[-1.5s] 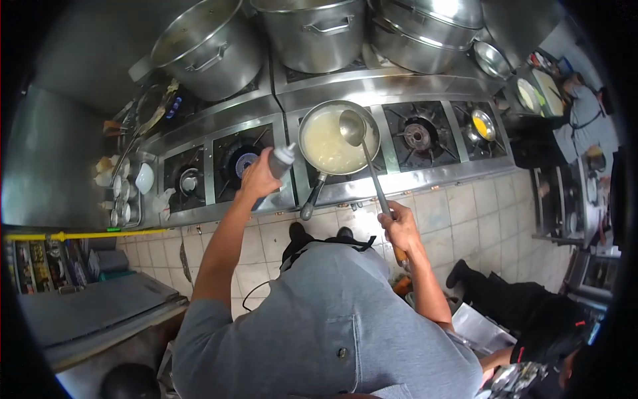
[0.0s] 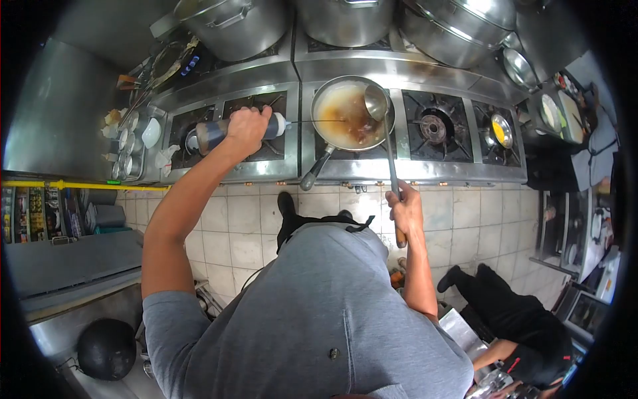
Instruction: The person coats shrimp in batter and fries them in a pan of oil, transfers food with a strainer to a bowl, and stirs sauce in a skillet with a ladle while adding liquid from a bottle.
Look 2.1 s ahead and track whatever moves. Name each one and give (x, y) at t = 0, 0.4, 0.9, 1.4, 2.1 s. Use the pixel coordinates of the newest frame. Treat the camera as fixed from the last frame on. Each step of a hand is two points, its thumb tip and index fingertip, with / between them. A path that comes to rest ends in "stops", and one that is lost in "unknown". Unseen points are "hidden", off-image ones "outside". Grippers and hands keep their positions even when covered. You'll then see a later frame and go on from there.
squeeze bottle of dark sauce: (239, 131) (248, 138) (270, 142) (255, 154) (261, 152)
long metal ladle with wooden handle: (391, 163) (391, 160) (363, 174) (401, 159) (363, 161)
left hand: (252, 137)/(262, 111) (255, 145)/(262, 117) (285, 146)/(258, 129) (275, 154)/(248, 146) (279, 158)/(258, 147)
right hand: (390, 193)/(394, 182) (392, 193)/(397, 182) (366, 188)/(360, 185) (404, 197)/(403, 184) (366, 187)/(362, 183)

